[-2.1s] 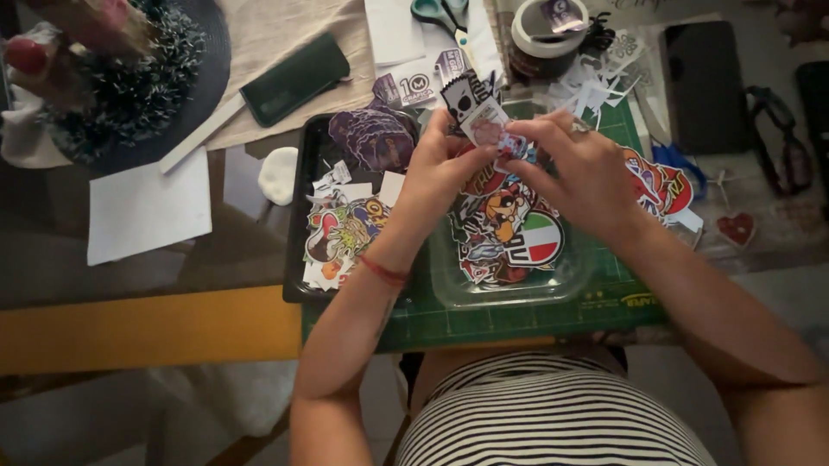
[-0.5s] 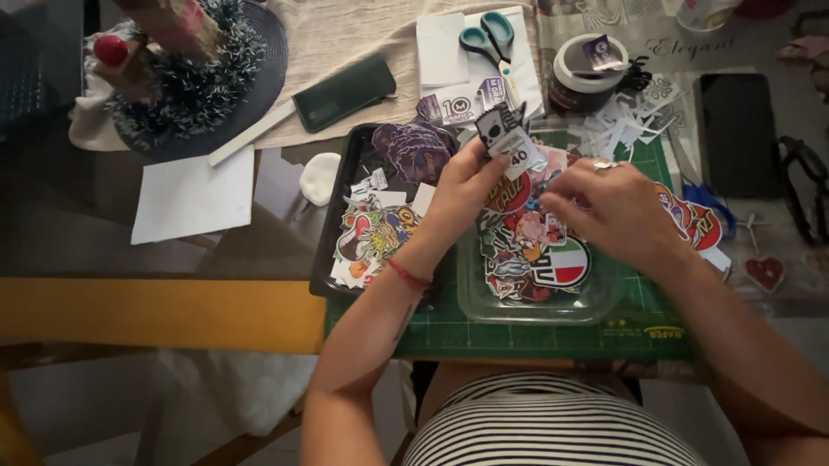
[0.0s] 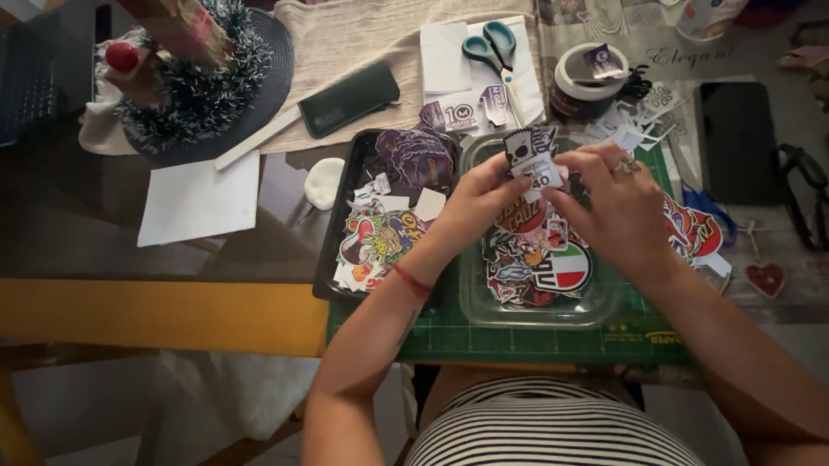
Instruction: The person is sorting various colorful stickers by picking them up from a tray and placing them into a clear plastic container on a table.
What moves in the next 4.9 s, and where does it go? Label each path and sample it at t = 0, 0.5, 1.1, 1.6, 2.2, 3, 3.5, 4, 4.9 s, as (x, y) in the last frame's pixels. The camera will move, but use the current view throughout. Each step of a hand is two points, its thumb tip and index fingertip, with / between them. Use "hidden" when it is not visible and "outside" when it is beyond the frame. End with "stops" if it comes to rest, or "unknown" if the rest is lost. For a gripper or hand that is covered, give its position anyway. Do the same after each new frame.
bunch of stickers with black skull sticker: (528, 150) (528, 149) (533, 159) (515, 146) (519, 146) (489, 145) (512, 155) (497, 151) (509, 155)
white square 40 sticker: (538, 176) (543, 178) (549, 188) (555, 237) (555, 237) hidden hidden hidden hidden
round red Santa Cruz sticker: (521, 211) (525, 214) (527, 218) (519, 203) (531, 201) (538, 241) (544, 254) stops
round red Santa Cruz sticker: hidden hidden hidden hidden hidden (522, 175) (543, 189) (543, 229) (535, 243)
Bridgestone sticker: hidden hidden hidden hidden hidden (494, 139) (522, 154) (515, 155) (534, 167)
left hand: (530, 185)/(540, 166) (531, 191)/(538, 162) (524, 211)/(542, 175) (517, 195)/(528, 159) (526, 195)/(534, 154) (503, 174)/(507, 150) (519, 173)/(528, 177) (495, 170)/(504, 148) (503, 172)/(515, 172)
right hand: (549, 194)/(560, 155) (553, 192)/(560, 151) (552, 201)/(558, 162) (574, 195)/(564, 191) (539, 216)/(551, 177) (547, 237)/(543, 238) (541, 211)/(554, 164) (554, 233)/(545, 226) (544, 203)/(556, 163)

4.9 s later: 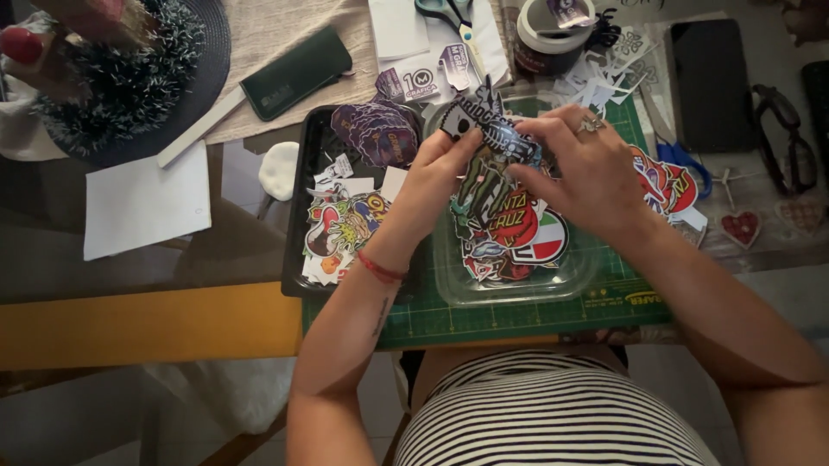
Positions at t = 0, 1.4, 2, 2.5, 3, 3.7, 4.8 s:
Bridgestone sticker: (499, 131) (538, 250) stops
small pink round sticker: hidden (502, 161) (512, 217) (512, 217) (512, 217) (512, 217) hidden
small orange-brown sticker: hidden (473, 128) (534, 118) hidden hidden hidden hidden
green and black Monster sticker: (482, 189) (471, 190) (472, 172) (486, 183) (524, 150) (502, 159) (467, 192)
long black ONE sticker: hidden hidden hidden hidden (547, 172) (537, 180) (488, 222)
left hand: (467, 139)/(480, 137) (487, 155)/(473, 98) (468, 141)/(468, 99) (479, 145)/(484, 106) (472, 162)/(460, 101) (492, 152)/(496, 134) (468, 166)/(497, 144)
right hand: (512, 169)/(521, 125) (541, 136)/(542, 120) (556, 141)/(564, 140) (525, 161)/(529, 154) (565, 140)/(558, 127) (551, 138)/(541, 144) (527, 182)/(530, 158)

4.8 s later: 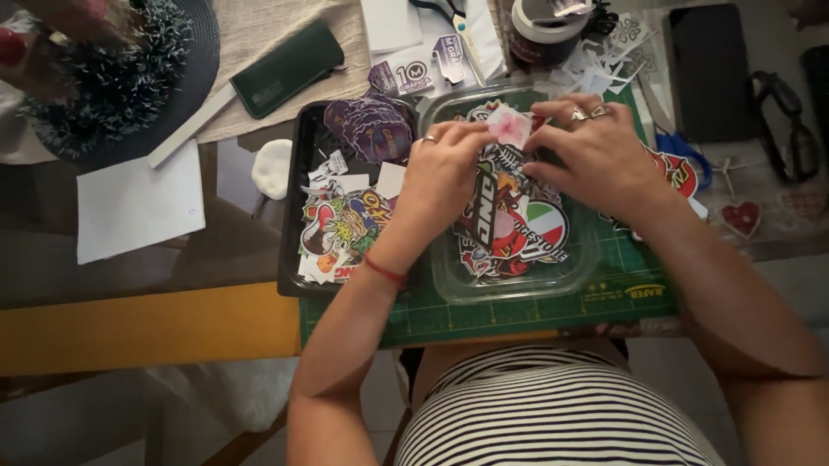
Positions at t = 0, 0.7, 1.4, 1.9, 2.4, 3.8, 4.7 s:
white square 40 sticker: (391, 180) (391, 180) (391, 180) (375, 179) stops
bunch of stickers with yellow and blue 46 sticker: (345, 223) (345, 223) (345, 223) (328, 259) (338, 263) (341, 250) (334, 254)
left hand: (466, 158)/(495, 135) (374, 124)/(397, 96) (366, 235)/(368, 184) (369, 229)/(363, 209) (371, 257)/(364, 231) (340, 247)/(344, 235) (340, 255)/(334, 238)
right hand: (526, 174)/(529, 149) (495, 194)/(496, 131) stops

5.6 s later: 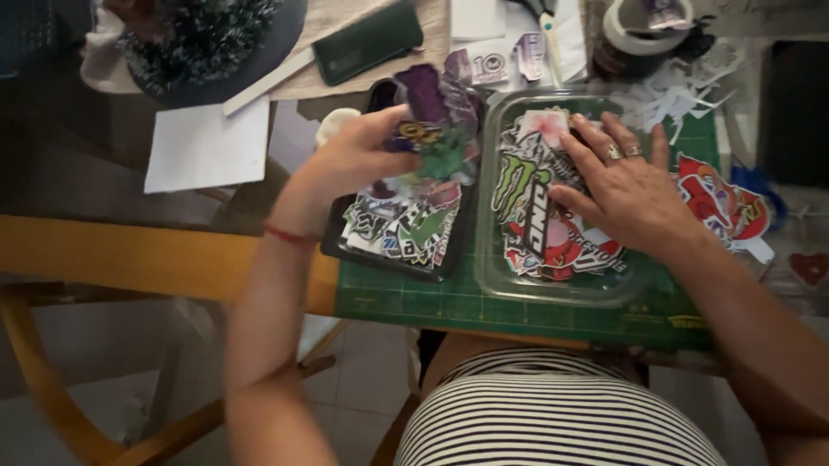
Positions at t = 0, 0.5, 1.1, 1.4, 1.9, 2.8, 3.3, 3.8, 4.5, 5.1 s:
bunch of stickers with yellow and blue 46 sticker: (424, 145) (544, 159) (507, 86) (516, 98) (524, 104) (526, 116) (513, 95) (527, 101) (557, 171) (517, 110)
purple lettering sticker: (422, 95) (586, 116) (664, 69) (731, 118) (686, 213) stops
green character sticker: (442, 155) (567, 171) (548, 83) (557, 98) (565, 104) (604, 122) (599, 143) stops
red and white Braking sticker: hidden hidden hidden hidden hidden (560, 123) (546, 101) (561, 113) (577, 195) (564, 179)
yellow 46 sticker: hidden hidden hidden hidden hidden hidden hidden hidden (585, 125) (629, 103)
orange cartoon character sticker: hidden hidden (499, 43) (513, 63) (520, 69) (530, 84) (512, 55) (528, 63) (591, 132) (636, 124)
left hand: (416, 166)/(437, 123) (523, 171)/(562, 125) (520, 117)/(516, 71) (527, 129)/(529, 91) (537, 135)/(536, 99) (540, 139)/(539, 115) (530, 114)/(519, 84) (540, 132)/(533, 103) (551, 203)/(562, 156) (529, 124)/(518, 86)
right hand: (551, 189)/(559, 135) (632, 133)/(607, 109) (705, 88)/(696, 61) (762, 104)/(764, 67) (704, 111)/(701, 100) (634, 122)/(646, 120) (784, 91)/outside (749, 106)/outside (593, 144)/(598, 141) (646, 112)/(651, 94)

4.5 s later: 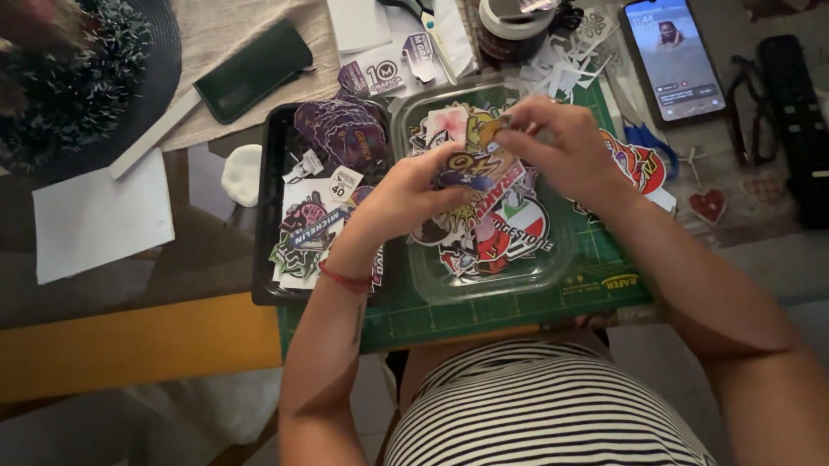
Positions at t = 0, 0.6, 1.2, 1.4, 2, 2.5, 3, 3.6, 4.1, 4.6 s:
bunch of stickers with yellow and blue 46 sticker: (469, 175) (416, 123) (432, 136) (432, 137) (434, 137) stops
red and white Braking sticker: (497, 189) (482, 177) (484, 213) stops
yellow 46 sticker: (479, 128) (513, 101) (511, 98) (494, 116) (495, 118) (514, 94) (599, 145) (604, 168) stops
orange cartoon character sticker: (491, 131) (529, 115) (524, 119) (513, 135) (518, 137) (527, 123) (634, 144) (597, 104) (565, 97) (558, 114)
glossy gray figure sticker: hidden (451, 101) (467, 120) (467, 121) (470, 121) (472, 123) (482, 122) (489, 123) stops
left hand: (471, 207)/(470, 159) (429, 136)/(411, 99) (437, 152)/(431, 113) (440, 151)/(431, 115) (441, 152)/(427, 108) (444, 153)/(438, 115) stops
right hand: (495, 141)/(500, 137) (535, 101)/(535, 84) (536, 111)/(535, 88) (522, 124)/(514, 102) (529, 127)/(516, 104) (541, 112)/(536, 82) (624, 118)/(604, 127) (603, 79)/(597, 78) (584, 84)/(581, 78) (578, 101)/(561, 90)

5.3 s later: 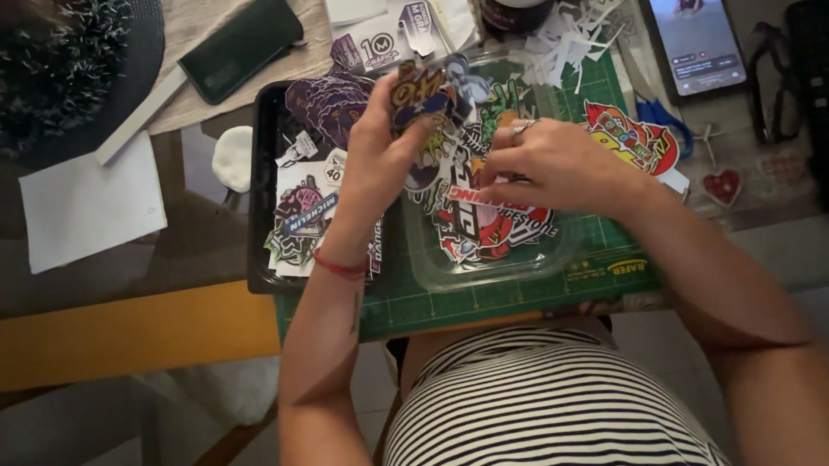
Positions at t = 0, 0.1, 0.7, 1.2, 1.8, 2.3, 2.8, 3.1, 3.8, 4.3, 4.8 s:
bunch of stickers with yellow and blue 46 sticker: (424, 104) (415, 97) (441, 115) (429, 109) (387, 89) (420, 103) (442, 110) (418, 101) (434, 103) (455, 115) (467, 125)
orange cartoon character sticker: (496, 145) (495, 142) (520, 147) (520, 147) (520, 147) (520, 147) (520, 147) (520, 147) hidden hidden hidden
glossy gray figure sticker: (466, 85) (449, 74) (492, 101) (524, 74) (545, 73) (503, 170) (503, 170) (503, 170) hidden hidden hidden
small white sticker with red print: hidden hidden hidden hidden hidden hidden (479, 152) (488, 127) (500, 132) hidden hidden
left hand: (431, 125)/(420, 82) (428, 116)/(410, 79) (449, 132)/(444, 88) (442, 126)/(431, 84) (407, 99)/(389, 68) (429, 121)/(425, 87) (445, 122)/(446, 89) (424, 120)/(419, 81) (438, 118)/(433, 83) (455, 152)/(457, 84) (456, 160)/(463, 92)
right hand: (478, 198)/(483, 185) (483, 197)/(484, 188) (515, 106)/(516, 114) (559, 68)/(559, 71) (592, 53)/(586, 60) (520, 103)/(520, 89) (484, 140)/(490, 145) (510, 112)/(513, 122) (483, 137)/(489, 102) (471, 160)/(480, 85) (482, 140)/(486, 91)

